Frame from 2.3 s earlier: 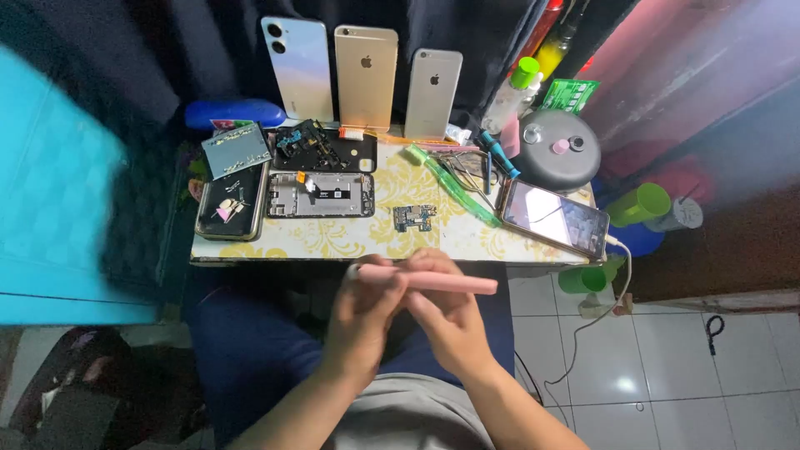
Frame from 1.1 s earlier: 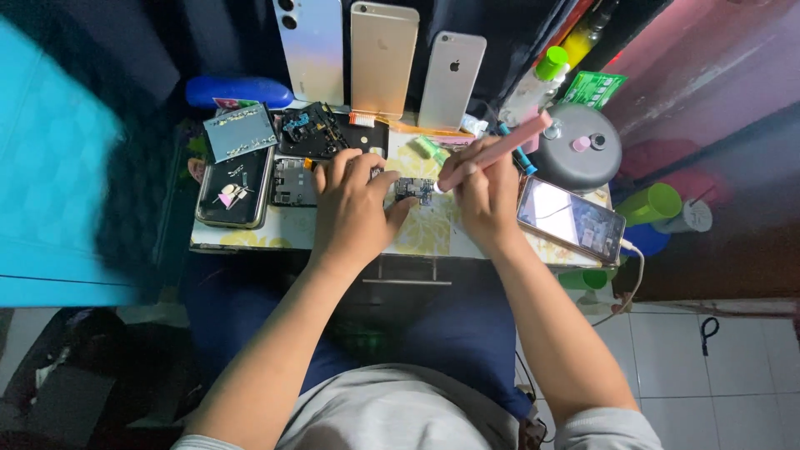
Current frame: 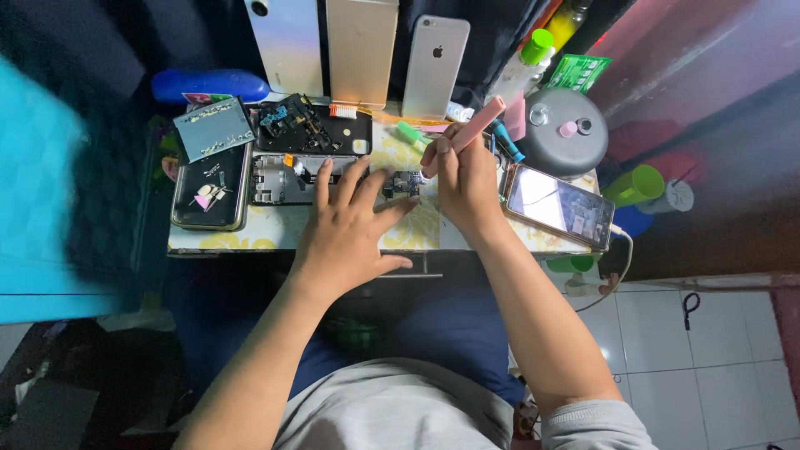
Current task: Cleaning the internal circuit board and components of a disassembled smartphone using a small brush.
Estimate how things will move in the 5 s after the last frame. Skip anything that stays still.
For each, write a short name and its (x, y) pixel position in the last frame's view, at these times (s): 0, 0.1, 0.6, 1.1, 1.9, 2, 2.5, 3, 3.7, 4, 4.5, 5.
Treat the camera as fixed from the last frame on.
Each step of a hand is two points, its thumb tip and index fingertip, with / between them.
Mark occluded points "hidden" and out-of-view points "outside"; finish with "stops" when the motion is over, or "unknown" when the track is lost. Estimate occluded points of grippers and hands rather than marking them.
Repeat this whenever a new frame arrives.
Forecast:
pink pen-shaped cleaning tool: (464, 136) (463, 137) (463, 138) (462, 138) (460, 139) (454, 143) (453, 141) (453, 140) (452, 143) stops
right hand: (446, 138)/(442, 149) (446, 138)/(443, 151) (445, 139)/(440, 150) (446, 142)/(441, 150) (444, 144)/(439, 153) (439, 148)/(431, 159) stops

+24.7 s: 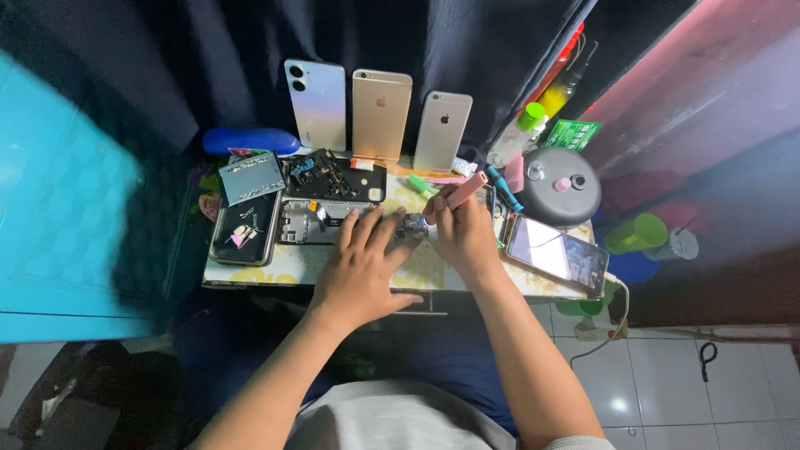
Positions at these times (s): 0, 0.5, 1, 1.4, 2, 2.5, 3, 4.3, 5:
left hand: (417, 299)/(418, 242) (417, 298)/(410, 238) (415, 298)/(407, 229) stops

